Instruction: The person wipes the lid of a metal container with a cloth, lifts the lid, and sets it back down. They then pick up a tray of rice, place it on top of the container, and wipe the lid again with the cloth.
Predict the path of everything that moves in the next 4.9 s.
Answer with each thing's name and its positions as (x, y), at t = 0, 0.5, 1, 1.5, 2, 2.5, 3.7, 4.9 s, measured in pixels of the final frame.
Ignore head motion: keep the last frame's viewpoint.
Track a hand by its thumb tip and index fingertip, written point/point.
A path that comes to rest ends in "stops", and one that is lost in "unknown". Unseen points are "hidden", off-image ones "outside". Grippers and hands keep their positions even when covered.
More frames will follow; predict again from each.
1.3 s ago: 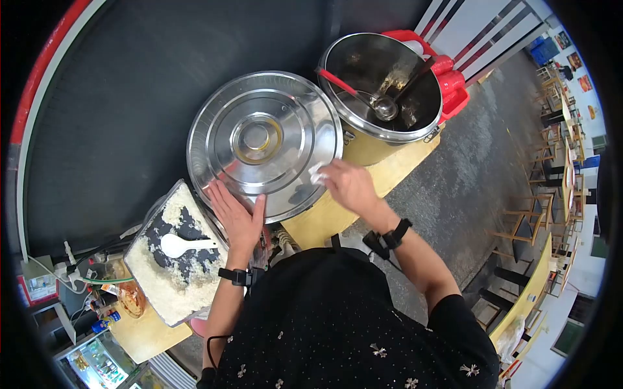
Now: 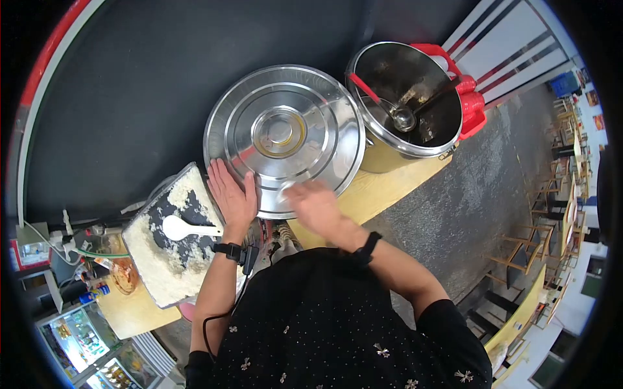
white wiping cloth: (286, 193) (317, 164) (308, 124) (294, 134) (281, 138) (261, 123) (287, 123) (291, 144)
right hand: (300, 200)/(294, 193) (324, 170)/(320, 164) (313, 122)/(314, 117) (297, 136)/(301, 136) (272, 153)/(272, 150) (263, 121)/(268, 115) (293, 122)/(294, 120) (285, 134)/(281, 132)

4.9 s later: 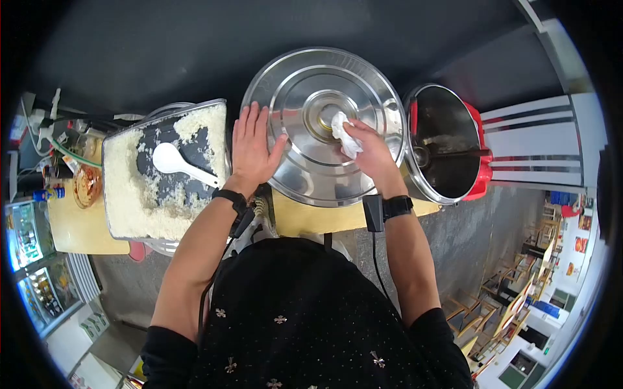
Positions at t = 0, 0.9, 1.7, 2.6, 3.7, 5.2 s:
white wiping cloth: (346, 135) (357, 122) (359, 185) (399, 154) (399, 156) (364, 192)
left hand: (280, 136)/(263, 107) (281, 136)/(263, 108) (281, 128)/(270, 95) (282, 126)/(273, 94) (281, 128)/(275, 93) (280, 118)/(276, 86)
right hand: (346, 123)/(340, 119) (354, 122)/(350, 116) (366, 191)/(366, 183) (401, 155)/(402, 152) (399, 155)/(403, 153) (364, 203)/(361, 195)

